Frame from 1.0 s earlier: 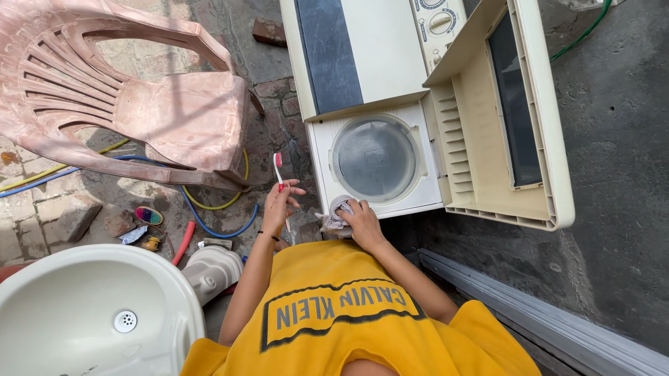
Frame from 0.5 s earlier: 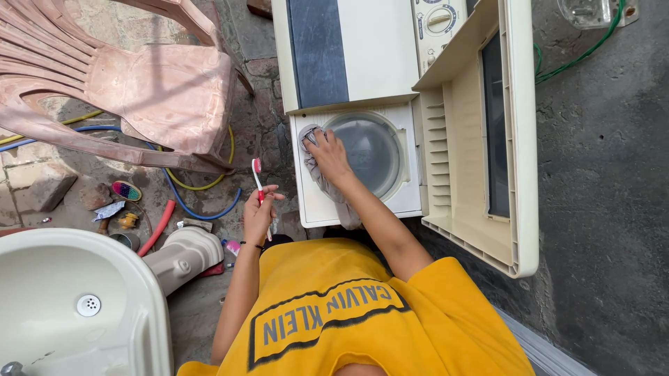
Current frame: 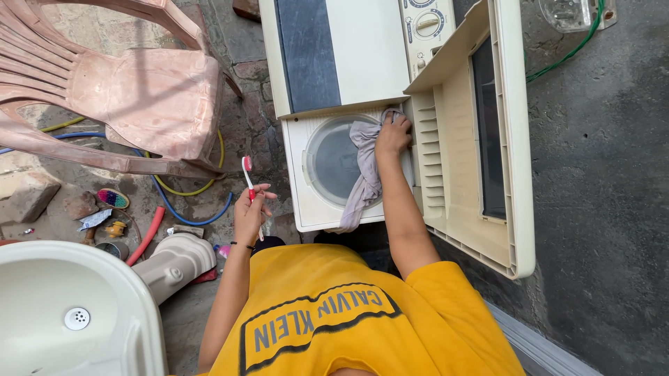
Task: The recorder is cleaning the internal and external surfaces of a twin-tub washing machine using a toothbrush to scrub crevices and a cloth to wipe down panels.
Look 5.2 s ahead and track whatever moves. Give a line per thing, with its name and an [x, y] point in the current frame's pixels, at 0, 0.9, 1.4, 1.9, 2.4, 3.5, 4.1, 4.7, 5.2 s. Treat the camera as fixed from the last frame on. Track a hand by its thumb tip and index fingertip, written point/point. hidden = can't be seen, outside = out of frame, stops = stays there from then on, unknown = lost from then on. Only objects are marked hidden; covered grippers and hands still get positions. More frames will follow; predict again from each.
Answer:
red and white toothbrush: [252, 195] [216, 184] [296, 173] [307, 173] [264, 162] [280, 160] [276, 183] [252, 204] [239, 198]
grey cloth: [365, 165] [357, 192] [364, 174] [379, 176] [369, 177] [365, 179] [387, 164] [289, 130] [324, 204]
left hand: [261, 193]/[267, 187] [225, 185]/[234, 183] [302, 173]/[313, 171] [312, 176]/[323, 170] [270, 164]/[283, 161] [285, 164]/[296, 161] [285, 183]/[293, 176] [258, 202]/[268, 197] [246, 198]/[257, 196]
right hand: [389, 124]/[388, 109] [377, 175]/[383, 160] [383, 144]/[384, 137] [395, 125]/[401, 111] [394, 150]/[397, 144] [385, 175]/[394, 161] [392, 148]/[404, 137] [293, 143]/[289, 132] [310, 224]/[307, 216]

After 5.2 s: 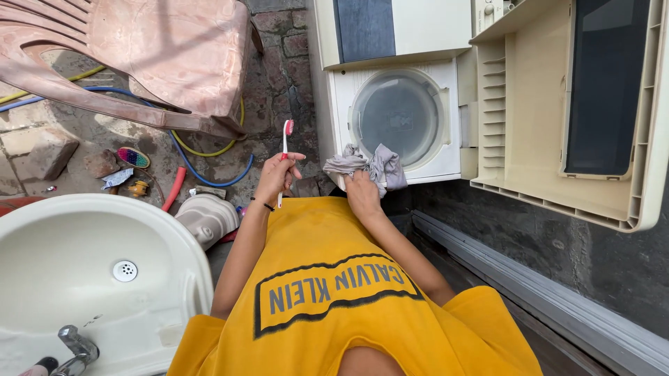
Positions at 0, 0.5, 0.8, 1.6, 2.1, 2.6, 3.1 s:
red and white toothbrush: [284, 160] [339, 154] [315, 147] [193, 117] [288, 101] [368, 108] [360, 101]
grey cloth: [366, 166] [364, 164] [325, 182] [231, 147] [292, 149] [441, 143] [488, 100]
cream washing machine spin tub lid: [570, 104] [570, 104] [570, 104] [415, 105] [446, 107] stops
left hand: [291, 160]/[302, 157] [353, 177]/[356, 153] [306, 177]/[318, 171] [224, 142]/[227, 114] [261, 129]/[283, 111] [379, 107]/[388, 101] [367, 100]/[376, 97]
right hand: [352, 187]/[348, 179] [359, 195]/[366, 160] [552, 229]/[586, 237] [341, 182]/[341, 175] [331, 196]/[332, 150] [509, 181]/[505, 168] [457, 105]/[468, 87]

